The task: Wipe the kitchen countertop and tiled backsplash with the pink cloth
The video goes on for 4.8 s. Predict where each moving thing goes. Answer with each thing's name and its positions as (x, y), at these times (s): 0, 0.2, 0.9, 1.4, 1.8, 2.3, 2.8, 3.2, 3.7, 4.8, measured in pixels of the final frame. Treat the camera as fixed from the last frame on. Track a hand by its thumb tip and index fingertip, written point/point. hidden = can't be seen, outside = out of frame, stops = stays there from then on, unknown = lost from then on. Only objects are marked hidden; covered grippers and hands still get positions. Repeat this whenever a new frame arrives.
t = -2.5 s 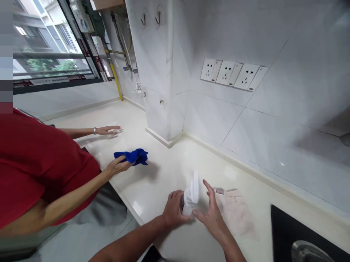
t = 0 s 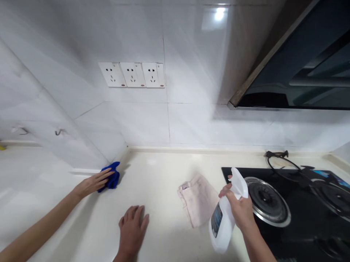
white spray bottle: (225, 217) (223, 215) (219, 217) (217, 218) (210, 205) (212, 192) (240, 183) (234, 194) (150, 192) (130, 182)
pink cloth: (199, 199) (199, 199) (199, 199) (199, 199) (199, 199) (199, 199) (199, 199) (199, 199) (199, 199) (208, 182)
right hand: (224, 186)/(226, 182) (220, 185)/(221, 183) (213, 188)/(216, 182) (211, 189)/(212, 185) (204, 181)/(204, 179) (209, 168)/(209, 162) (238, 159)/(238, 161) (232, 170)/(233, 169) (137, 183)/(138, 170) (209, 184)/(209, 178)

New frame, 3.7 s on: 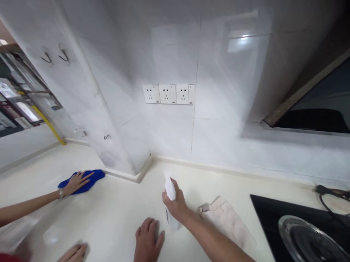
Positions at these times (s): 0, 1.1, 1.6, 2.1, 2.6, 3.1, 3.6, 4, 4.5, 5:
white spray bottle: (172, 204) (153, 188) stops
pink cloth: (227, 221) (236, 210) (203, 175) (216, 178) (210, 206) (234, 225) (258, 152) (227, 125) (283, 158) (231, 129)
left hand: (160, 231)/(158, 222) (162, 230)/(160, 225) (162, 230)/(159, 224) (161, 231)/(157, 225) (161, 229)/(159, 223) (182, 213)/(183, 206) (187, 215)/(188, 207) stops
right hand: (160, 191)/(162, 178) (236, 210)/(235, 203) (193, 177)/(196, 171) (217, 181)/(217, 176) (211, 214)/(209, 205) (241, 224)/(241, 222) (264, 149)/(261, 149) (220, 130)/(225, 128) (273, 152)/(282, 152) (216, 137)/(219, 133)

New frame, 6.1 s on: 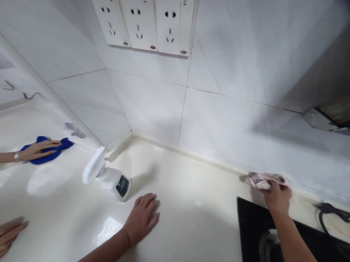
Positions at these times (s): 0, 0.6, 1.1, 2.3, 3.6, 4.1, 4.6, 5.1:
pink cloth: hidden (156, 149) (158, 152) (291, 206) hidden (169, 165) (139, 155) (225, 192)
left hand: (156, 212)/(158, 205) (156, 214)/(159, 205) (155, 211)/(158, 203) (156, 211)/(159, 200) (157, 216)/(160, 207) (159, 221)/(160, 208) (159, 219)/(159, 208) (157, 215)/(158, 206)

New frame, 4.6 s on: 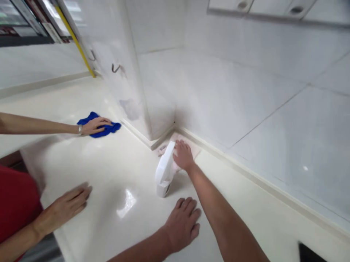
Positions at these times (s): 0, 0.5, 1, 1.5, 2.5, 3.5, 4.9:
pink cloth: (179, 148) (280, 224) (241, 260) (286, 220) (209, 186) outside outside
left hand: (199, 226)/(200, 214) (198, 222)/(200, 212) (199, 218)/(200, 208) (198, 220)/(200, 210) (197, 220)/(200, 208) (194, 215)/(198, 207) (197, 216)/(202, 207)
right hand: (173, 155)/(175, 147) (271, 225)/(276, 217) outside/(237, 253) (287, 224)/(288, 216) (202, 197)/(198, 187) (343, 70)/outside outside

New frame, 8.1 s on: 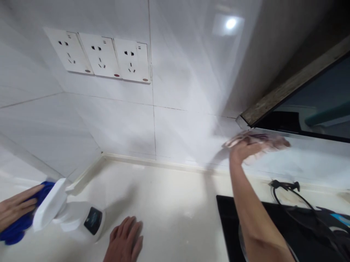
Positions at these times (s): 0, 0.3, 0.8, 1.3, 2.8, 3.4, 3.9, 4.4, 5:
pink cloth: (257, 143) (187, 158) (213, 125) (147, 149) (222, 165) (132, 161) (128, 171) (211, 177) (258, 187)
right hand: (244, 141)/(263, 135) (188, 165)/(181, 158) (199, 133)/(206, 121) (148, 157)/(136, 152) (196, 156)/(203, 147) (130, 165)/(129, 160) (132, 173)/(129, 168) (213, 182)/(213, 177) (255, 183)/(263, 185)

